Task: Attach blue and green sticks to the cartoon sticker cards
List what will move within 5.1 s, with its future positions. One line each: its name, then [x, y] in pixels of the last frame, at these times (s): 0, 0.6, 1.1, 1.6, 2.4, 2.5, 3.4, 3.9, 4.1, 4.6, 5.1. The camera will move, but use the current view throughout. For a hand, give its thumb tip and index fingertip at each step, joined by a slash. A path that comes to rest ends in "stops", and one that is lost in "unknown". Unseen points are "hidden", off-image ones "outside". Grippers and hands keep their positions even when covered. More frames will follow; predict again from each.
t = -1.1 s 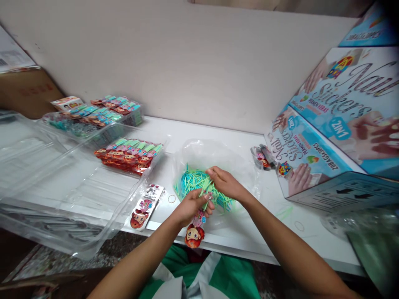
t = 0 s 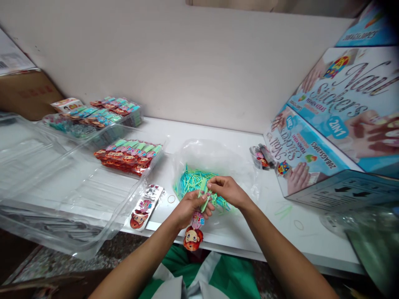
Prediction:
cartoon girl sticker card packet: [196, 227] [196, 228] [196, 228] [196, 227] [195, 217] [195, 212] [199, 194] [187, 192] [144, 155] [110, 154] hidden
cartoon girl sticker card packet: [146, 206] [146, 206] [146, 206] [146, 206] [146, 206] [146, 206] [146, 206] [146, 206] [146, 206] [146, 206] [151, 195]
small bunch of green sticks: [204, 193] [205, 194] [206, 196] [206, 196] [200, 194] [199, 194] [199, 191] [187, 180] [146, 143] hidden hidden
left hand: [208, 195]/[210, 200] [209, 196]/[210, 202] [209, 198]/[211, 202] [209, 197]/[211, 202] [204, 191]/[206, 193] [203, 190]/[205, 192] [205, 202]/[204, 186] [188, 188]/[190, 181] [148, 154]/[147, 147] [115, 141]/[111, 137] [158, 201]/[156, 194]
right hand: [209, 185]/[207, 188] [209, 184]/[207, 186] [209, 186]/[207, 188] [211, 186]/[210, 188] [209, 188]/[209, 189] [209, 189]/[209, 192] [208, 183]/[208, 186] [213, 176]/[213, 179] [217, 176]/[218, 178] [220, 178]/[219, 180] [218, 189]/[217, 190]

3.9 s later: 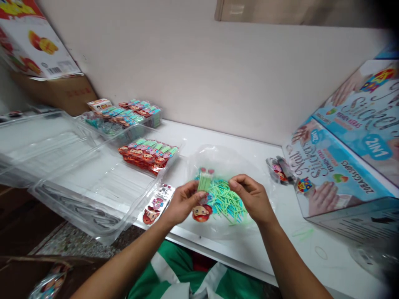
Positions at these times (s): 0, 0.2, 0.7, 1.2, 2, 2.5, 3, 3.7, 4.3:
cartoon girl sticker card packet: [203, 196] [166, 155] [134, 151] hidden hidden hidden hidden hidden hidden
cartoon girl sticker card packet: [158, 203] [158, 203] [158, 203] [164, 193] [167, 192] [182, 212] [189, 221] [192, 216] [196, 217]
small bunch of green sticks: [204, 184] [169, 144] hidden hidden hidden hidden hidden hidden hidden
small bunch of blue and green sticks: hidden hidden hidden hidden hidden hidden [242, 201] [241, 188] [249, 195]
left hand: [205, 192]/[206, 185] [170, 155]/[169, 148] [139, 139]/[136, 135] [170, 201]/[168, 193] [168, 198]/[166, 198] [185, 194]/[184, 196] [195, 201]/[194, 204] [195, 192]/[192, 197] [198, 192]/[196, 198]
right hand: [230, 183]/[230, 186] [235, 184]/[234, 186] [236, 187]/[235, 188] [235, 197]/[233, 198] [244, 208]/[242, 211] [254, 200]/[254, 200] [241, 202]/[245, 206] [238, 191]/[235, 191] [247, 196]/[245, 194]

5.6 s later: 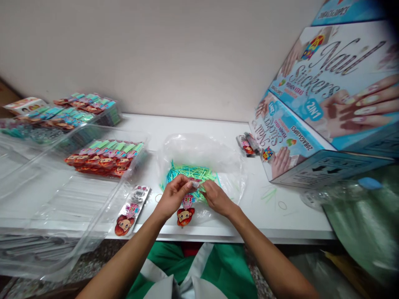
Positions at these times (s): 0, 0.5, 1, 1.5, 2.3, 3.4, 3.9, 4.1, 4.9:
cartoon girl sticker card packet: [188, 203] [179, 196] [175, 213] [183, 216] [179, 201] hidden [172, 222] [173, 219] [179, 215]
small bunch of blue and green sticks: [201, 190] [231, 173] [233, 179] [222, 182] [193, 190] hidden [193, 188] [193, 186] [184, 184]
left hand: [193, 184]/[191, 187] [185, 177]/[182, 180] [175, 188]/[175, 191] [186, 190]/[186, 194] [188, 194]/[189, 196] [191, 207]/[194, 206] [192, 193]/[190, 201] [188, 191]/[188, 199] [186, 189]/[185, 192]
right hand: [203, 192]/[199, 192] [228, 177]/[228, 178] [230, 181]/[233, 182] unknown

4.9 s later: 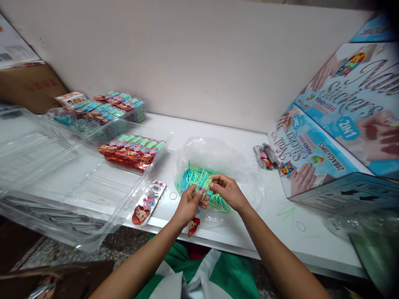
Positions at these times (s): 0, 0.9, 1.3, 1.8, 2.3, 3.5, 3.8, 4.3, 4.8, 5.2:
cartoon girl sticker card packet: [197, 214] [198, 214] [198, 214] [199, 216] [199, 218] [198, 219] [197, 220] [195, 205] [200, 196] [200, 193]
left hand: [206, 190]/[203, 193] [204, 190]/[201, 192] [203, 190]/[201, 193] [206, 192]/[204, 195] [206, 193]/[207, 197] [207, 196]/[207, 198] [208, 198]/[207, 202] [199, 187]/[201, 189] [204, 200]/[201, 180] [203, 197]/[204, 188]
right hand: [210, 184]/[210, 181] [208, 185]/[209, 176] [209, 186]/[208, 176] [210, 183]/[209, 180] [210, 182]/[210, 181] [210, 187]/[211, 189] [210, 177]/[207, 181] [208, 187]/[207, 187] [210, 186]/[206, 186] [211, 181]/[208, 182]

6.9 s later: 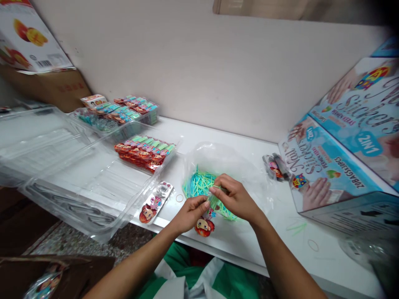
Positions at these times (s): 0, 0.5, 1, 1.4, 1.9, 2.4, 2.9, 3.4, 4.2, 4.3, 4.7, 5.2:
cartoon girl sticker card packet: [208, 216] [193, 186] hidden hidden hidden hidden hidden hidden hidden hidden hidden hidden
cartoon girl sticker card packet: [156, 202] [156, 202] [156, 202] [156, 202] [164, 190] [166, 190] [178, 206] [183, 204] [219, 166] [229, 168] [217, 180] [218, 192]
small bunch of blue and green sticks: [212, 203] [195, 177] hidden hidden hidden hidden hidden hidden hidden hidden hidden hidden
small bunch of green sticks: hidden hidden hidden hidden hidden [232, 192] [221, 188] [226, 185] [221, 182] [228, 183] [252, 189] [248, 192]
left hand: [211, 204]/[214, 209] [194, 185]/[192, 182] unknown
right hand: [214, 189]/[214, 192] [222, 181]/[219, 177] [230, 180]/[226, 179] [222, 186]/[222, 195] [240, 196]/[242, 205] [228, 194]/[229, 192] [221, 190]/[225, 190] [226, 186]/[227, 188] [221, 186]/[220, 190] [221, 188]/[218, 190] [251, 188]/[248, 189] [248, 191]/[242, 190]

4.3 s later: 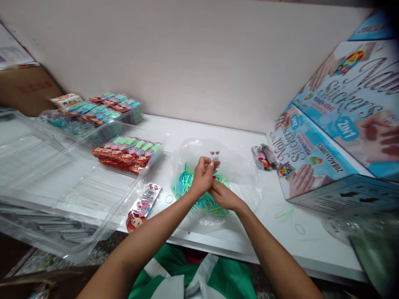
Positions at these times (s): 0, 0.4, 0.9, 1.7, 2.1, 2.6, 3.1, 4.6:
cartoon girl sticker card packet: [213, 166] [199, 180] [200, 193] [197, 207] [191, 203] [193, 200] [192, 201] [188, 232]
small bunch of green sticks: [215, 180] [240, 183] [237, 186] [214, 184] [208, 186] [202, 196] [202, 196] [198, 194]
left hand: [213, 161]/[210, 162] [200, 170]/[195, 168] [202, 182]/[203, 179] [207, 194]/[208, 193] [203, 193]/[203, 193] [198, 196]/[200, 197] [200, 199]/[197, 205] [201, 198]/[203, 205]
right hand: [208, 187]/[205, 188] [239, 182]/[236, 183] [236, 186]/[231, 185] [210, 187]/[212, 192] [208, 191]/[203, 190] [204, 204]/[203, 206] [203, 203]/[205, 207] [204, 193]/[205, 198]

